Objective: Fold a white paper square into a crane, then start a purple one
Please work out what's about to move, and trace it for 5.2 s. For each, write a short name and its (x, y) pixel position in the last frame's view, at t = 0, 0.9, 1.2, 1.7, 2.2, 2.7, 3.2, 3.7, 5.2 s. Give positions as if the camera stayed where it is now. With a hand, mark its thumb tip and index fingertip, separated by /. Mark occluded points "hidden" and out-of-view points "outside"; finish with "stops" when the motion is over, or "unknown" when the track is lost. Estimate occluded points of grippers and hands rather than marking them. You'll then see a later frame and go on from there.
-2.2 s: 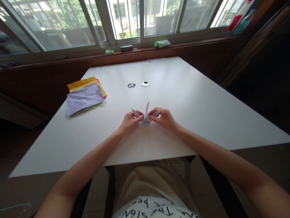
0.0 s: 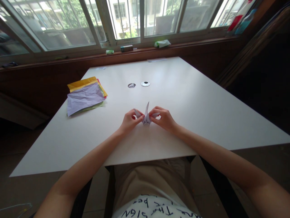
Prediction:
white origami paper crane: (147, 119) (147, 119) (147, 118) (147, 118) (148, 118) (146, 116) (146, 111) stops
left hand: (145, 116)/(143, 117) (145, 116)/(143, 117) (147, 117)/(143, 118) (147, 118)/(143, 118) (146, 117)/(143, 117) (143, 114)/(142, 114) (141, 110)/(140, 111) stops
right hand: (151, 117)/(149, 118) (150, 116)/(150, 117) (149, 116)/(151, 117) (148, 117)/(151, 118) (149, 116)/(151, 117) (149, 114)/(150, 115) (153, 110)/(153, 111) (154, 110)/(154, 110) (152, 112)/(147, 107)

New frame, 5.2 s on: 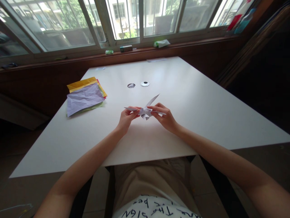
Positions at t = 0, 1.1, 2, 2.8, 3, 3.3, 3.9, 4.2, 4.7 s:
left hand: (139, 110)/(140, 111) (139, 111)/(139, 111) (140, 111)/(140, 112) (143, 113)/(143, 112) (143, 113)/(144, 112) (143, 112)/(143, 112) (141, 112)/(145, 111) (142, 116)/(146, 113) (144, 119)/(149, 117)
right hand: (152, 112)/(146, 107) (152, 112)/(147, 110) (152, 112)/(146, 111) (150, 113)/(149, 113) (150, 113)/(150, 114) (154, 108)/(153, 107) (153, 113)/(153, 105) (151, 114)/(149, 109) (150, 116)/(147, 115)

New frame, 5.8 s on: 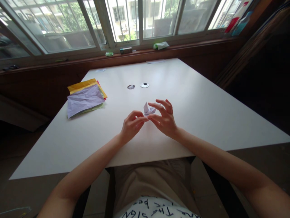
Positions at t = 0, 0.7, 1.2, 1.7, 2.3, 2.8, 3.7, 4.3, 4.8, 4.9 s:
white origami paper crane: (150, 111) (150, 111) (151, 113) (153, 117) (153, 121) stops
right hand: (149, 117)/(150, 119) (151, 115)/(151, 117) (150, 116)/(150, 117) (169, 111)/(156, 110) (150, 117)/(150, 116) (149, 117)/(149, 116) stops

